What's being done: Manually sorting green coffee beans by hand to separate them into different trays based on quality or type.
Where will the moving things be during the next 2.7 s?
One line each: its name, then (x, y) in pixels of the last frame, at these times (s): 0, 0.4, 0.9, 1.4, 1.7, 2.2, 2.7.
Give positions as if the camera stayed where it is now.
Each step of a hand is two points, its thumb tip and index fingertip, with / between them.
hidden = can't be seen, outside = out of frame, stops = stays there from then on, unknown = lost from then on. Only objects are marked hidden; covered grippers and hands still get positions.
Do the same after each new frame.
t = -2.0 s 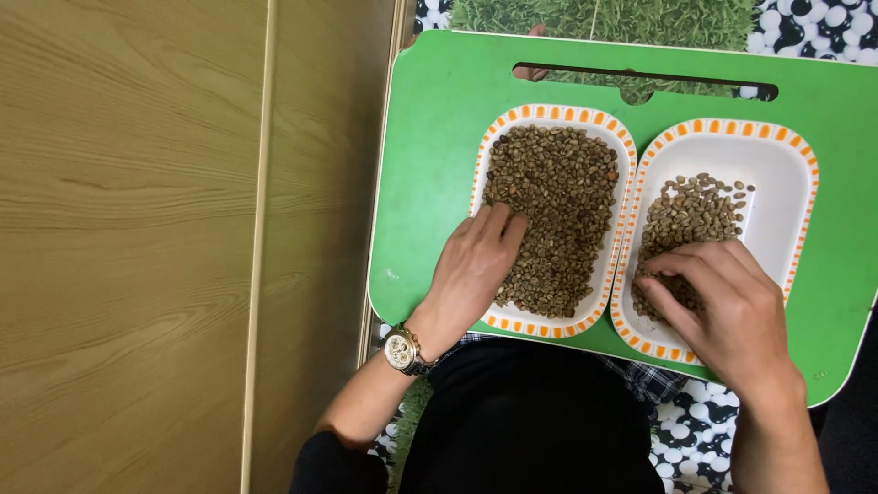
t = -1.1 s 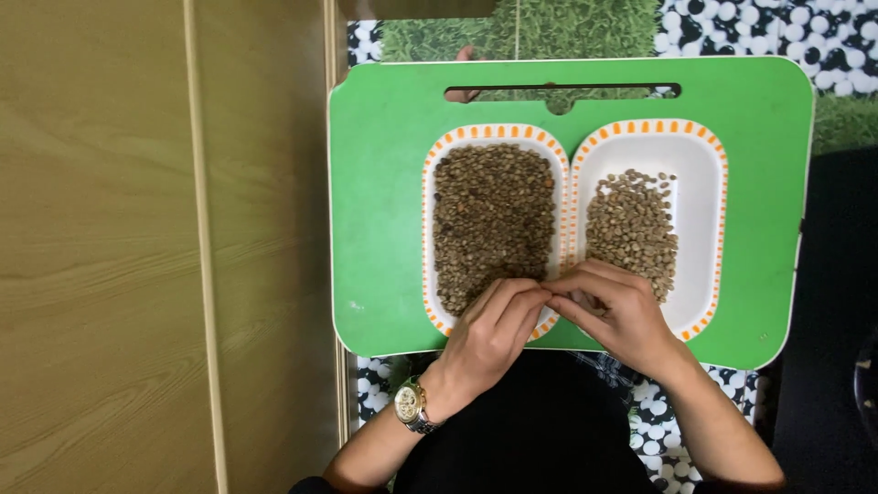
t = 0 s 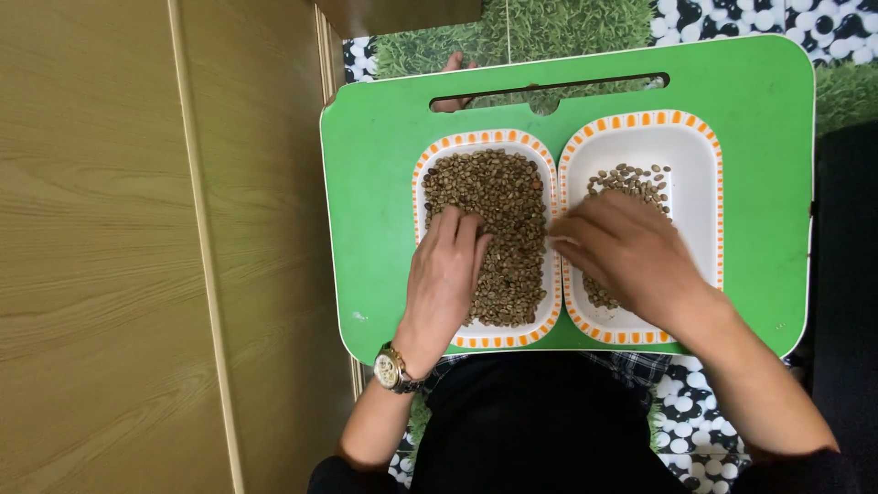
green coffee bean: hidden hidden hidden (499, 219) (523, 228) (577, 237) hidden
left hand: (491, 235)/(482, 227) (471, 233)/(471, 235) (468, 243)/(468, 237) (462, 241)/(466, 233) (476, 235)/(471, 226) stops
right hand: (561, 245)/(561, 227) (501, 217)/(506, 213) (506, 216)/(511, 206) (509, 218)/(512, 213) (533, 233)/(539, 224) (578, 244)/(585, 225) (513, 232)/(522, 227)

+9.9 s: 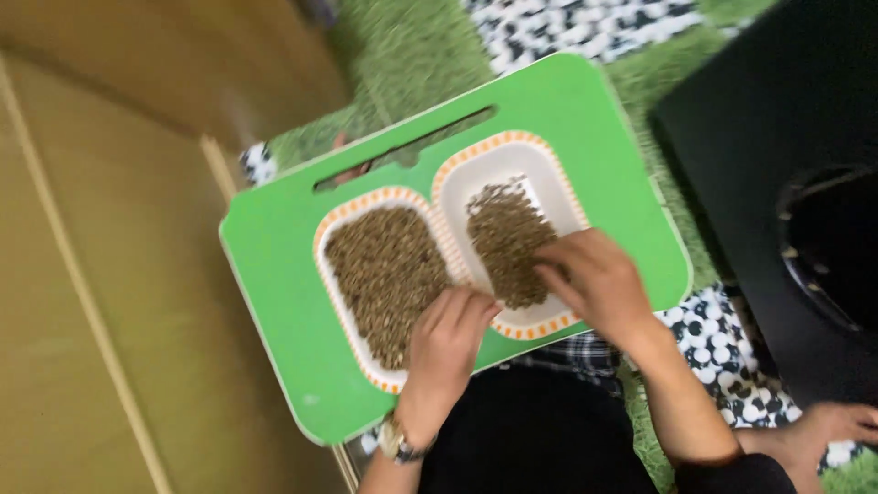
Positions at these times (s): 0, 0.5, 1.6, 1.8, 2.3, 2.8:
green coffee bean: (532, 261) (492, 264) hidden hidden hidden hidden
left hand: (494, 307)/(492, 299) (423, 306)/(418, 300) (373, 320)/(365, 309) (370, 320)/(366, 309) (363, 316)/(365, 316) (370, 308)/(374, 302)
right hand: (541, 272)/(540, 258) (495, 263)/(495, 255) (384, 259)/(395, 258) (383, 259)/(391, 258) (390, 283)/(383, 278) (401, 297)/(409, 290)

